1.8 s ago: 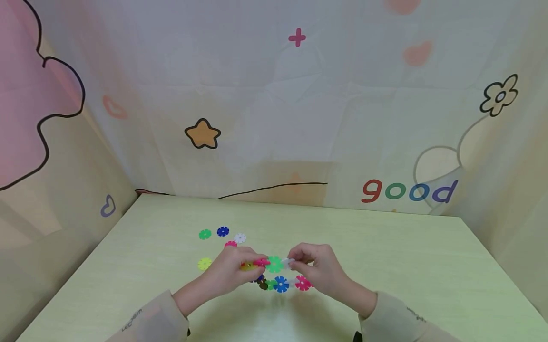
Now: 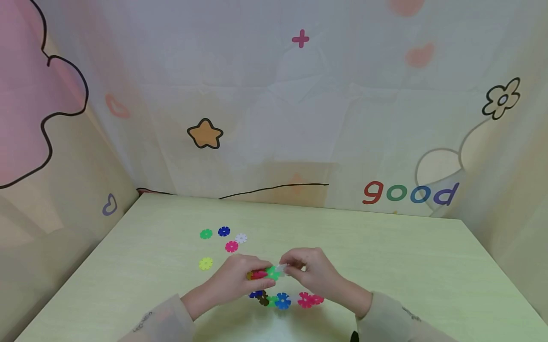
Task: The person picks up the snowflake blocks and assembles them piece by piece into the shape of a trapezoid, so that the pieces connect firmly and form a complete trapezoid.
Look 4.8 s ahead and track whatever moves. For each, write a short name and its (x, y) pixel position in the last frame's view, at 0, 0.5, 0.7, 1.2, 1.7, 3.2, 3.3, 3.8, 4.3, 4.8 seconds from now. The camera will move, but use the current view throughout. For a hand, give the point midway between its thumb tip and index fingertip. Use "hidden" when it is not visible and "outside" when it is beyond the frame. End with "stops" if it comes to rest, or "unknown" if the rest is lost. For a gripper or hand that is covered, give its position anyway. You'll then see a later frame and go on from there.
multicolored snowflake block assembly: (265, 291) (213, 254) (196, 243) (193, 243) (200, 245) (230, 270) (234, 273) (248, 280) (250, 282) (251, 288)
white snowflake block: (282, 269) (223, 228) (202, 216) (197, 213) (206, 216) (247, 242) (253, 247) (271, 257) (274, 261) (277, 266)
white snowflake block: (241, 238) (241, 238) (241, 238) (241, 239) (272, 253) (304, 256) (304, 253) (295, 252) (289, 258) (289, 263)
left hand: (277, 269) (222, 233) (203, 220) (198, 219) (207, 222) (244, 245) (250, 250) (264, 261) (267, 264) (270, 268)
right hand: (283, 261) (268, 242) (255, 245) (239, 247) (272, 250) (304, 248) (305, 245) (295, 245) (289, 250) (288, 253)

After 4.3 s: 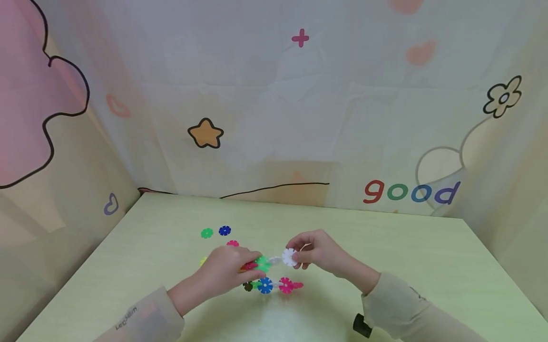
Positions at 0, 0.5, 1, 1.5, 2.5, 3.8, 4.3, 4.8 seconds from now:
multicolored snowflake block assembly: (251, 281) (252, 287) (254, 291) (263, 290) (258, 291) (186, 241) (173, 235) (169, 237)
white snowflake block: (289, 256) (289, 262) (290, 267) (288, 267) (287, 267) (200, 211) (183, 202) (181, 203)
light green snowflake block: (206, 233) (206, 233) (206, 233) (206, 233) (206, 233) (206, 233) (206, 233) (212, 250)
dark blue snowflake block: (224, 230) (224, 230) (224, 230) (224, 230) (224, 230) (224, 230) (224, 230) (232, 241)
left hand: (267, 263) (270, 267) (273, 271) (272, 271) (281, 267) (202, 217) (188, 209) (185, 210)
right hand: (290, 249) (289, 252) (290, 256) (288, 256) (287, 256) (237, 261) (211, 241) unknown

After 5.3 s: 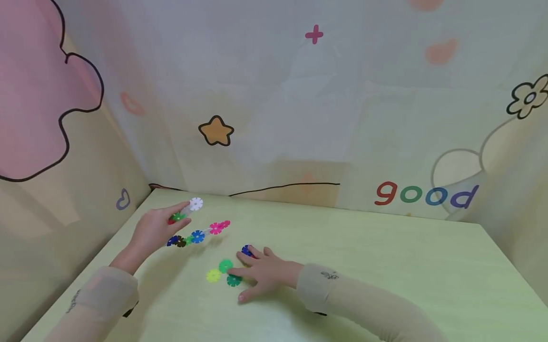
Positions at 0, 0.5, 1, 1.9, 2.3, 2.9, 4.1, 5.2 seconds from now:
multicolored snowflake block assembly: (183, 237) (189, 240) (193, 241) (193, 242) (206, 249) (238, 272) (252, 294) (260, 303)
white snowflake block: (196, 204) (204, 208) (209, 210) (211, 212) (227, 219) (269, 247) (284, 270) (287, 279)
dark green snowflake block: (234, 279) (242, 289) (242, 289) (247, 289) (272, 281) (301, 254) (297, 269) (299, 278)
light green snowflake block: (226, 266) (263, 278) (272, 280) stops
dark blue snowflake block: (247, 251) (267, 254) stops
left hand: (199, 211) (205, 214) (211, 217) (213, 217) (227, 224) (265, 249) (278, 269) (286, 275)
right hand: (238, 277) (274, 287) (256, 280) (249, 282) (276, 272) (303, 247) (299, 261) (301, 271)

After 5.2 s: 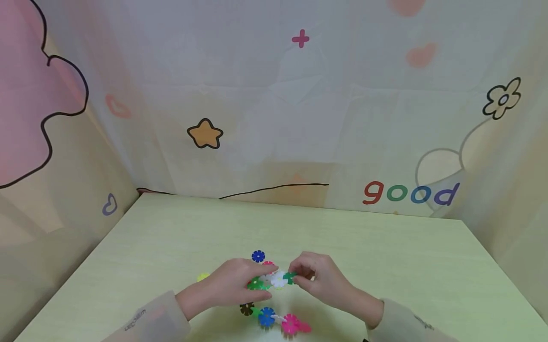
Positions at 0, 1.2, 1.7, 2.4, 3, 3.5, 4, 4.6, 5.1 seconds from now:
multicolored snowflake block assembly: (251, 304) (222, 287) (204, 276) (204, 276) (220, 280) (233, 289) (238, 292) (242, 298) (244, 301)
white snowflake block: (267, 280) hidden hidden hidden hidden (251, 269) (259, 272) hidden hidden
white snowflake block: (278, 279) (251, 265) (231, 253) (230, 253) (247, 260) (263, 268) (270, 273) (272, 279) (275, 281)
dark green snowflake block: (289, 277) (263, 263) (243, 251) (242, 251) (259, 259) (275, 268) (282, 272) (284, 278) (287, 282)
light green snowflake block: (265, 282) (265, 282) (265, 282) (266, 281) (284, 258) (291, 266) (297, 273) (297, 279) (299, 282)
left hand: (277, 275) (257, 261) (238, 248) (238, 249) (253, 257) (267, 264) (273, 269) (277, 275) (279, 278)
right hand: (292, 270) (290, 263) (271, 270) (267, 275) (286, 251) (291, 258) (296, 262) (297, 269) (297, 271)

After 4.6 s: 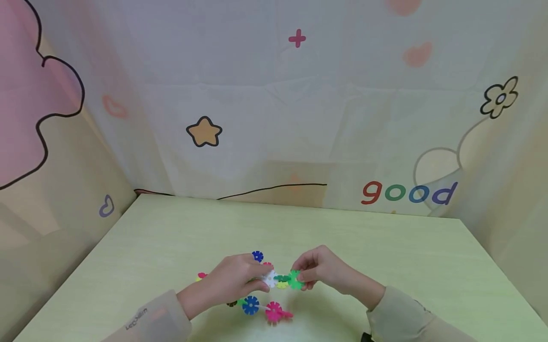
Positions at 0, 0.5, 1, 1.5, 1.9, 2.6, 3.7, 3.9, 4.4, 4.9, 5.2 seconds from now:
multicolored snowflake block assembly: (239, 299) (241, 302) (244, 304) (241, 302) (210, 286) (192, 282) (213, 290) (219, 291) (229, 291) (232, 294) (231, 296)
white snowflake block: (270, 279) (272, 282) (269, 281) (267, 282) (237, 262) (216, 256) (241, 267) (248, 268) (258, 271) stops
dark green snowflake block: (282, 278) (284, 283) (282, 281) (279, 278) (248, 258) (228, 252) (253, 263) (260, 265) (270, 268) stops
light green snowflake block: (295, 279) (296, 283) (293, 283) (291, 279) (259, 256) (239, 250) (264, 262) (270, 264) (282, 268) stops
yellow snowflake block: (282, 284) (282, 284) (282, 284) (282, 284) (282, 284) (281, 280) (299, 271) (300, 265) (297, 267) stops
left hand: (274, 275) (277, 279) (277, 275) (280, 276) (251, 258) (233, 251) (255, 261) (261, 263) (271, 265) stops
right hand: (295, 269) (295, 272) (293, 271) (293, 265) (290, 259) (282, 274) (300, 263) (301, 258) (299, 260) stops

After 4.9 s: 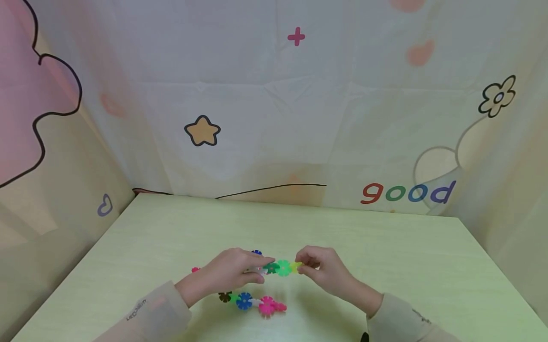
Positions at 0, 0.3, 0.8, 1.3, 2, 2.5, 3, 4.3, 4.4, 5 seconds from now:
multicolored snowflake block assembly: (231, 293) (230, 295) (229, 298) (240, 303) (264, 301) (250, 300) (212, 297) (219, 293) (224, 293) (255, 302)
white snowflake block: (260, 271) (259, 270) (258, 272) hidden hidden (245, 287) (205, 282) (214, 280) (220, 281) (250, 287)
dark green snowflake block: (271, 268) (270, 268) (269, 269) (267, 265) (269, 263) (254, 261) (219, 260) (228, 255) (234, 257) (265, 265)
light green snowflake block: (283, 268) (282, 268) (281, 268) (278, 262) (278, 257) (263, 255) (223, 249) (234, 248) (240, 249) (271, 255)
yellow snowflake block: (295, 267) (294, 265) (292, 266) (289, 258) (283, 250) (271, 246) (230, 240) (240, 239) (247, 240) (278, 246)
pink snowflake block: (266, 268) (266, 268) (266, 268) (266, 268) (266, 268) (266, 268) (266, 268) (275, 270) (279, 270) (300, 254)
left hand: (273, 265) (272, 264) (271, 266) (281, 260) (285, 253) (271, 254) (235, 244) (244, 244) (250, 245) (280, 252)
right hand: (297, 261) (296, 260) (293, 261) (291, 251) (284, 243) (280, 237) (272, 248) (276, 263) (281, 263) (300, 249)

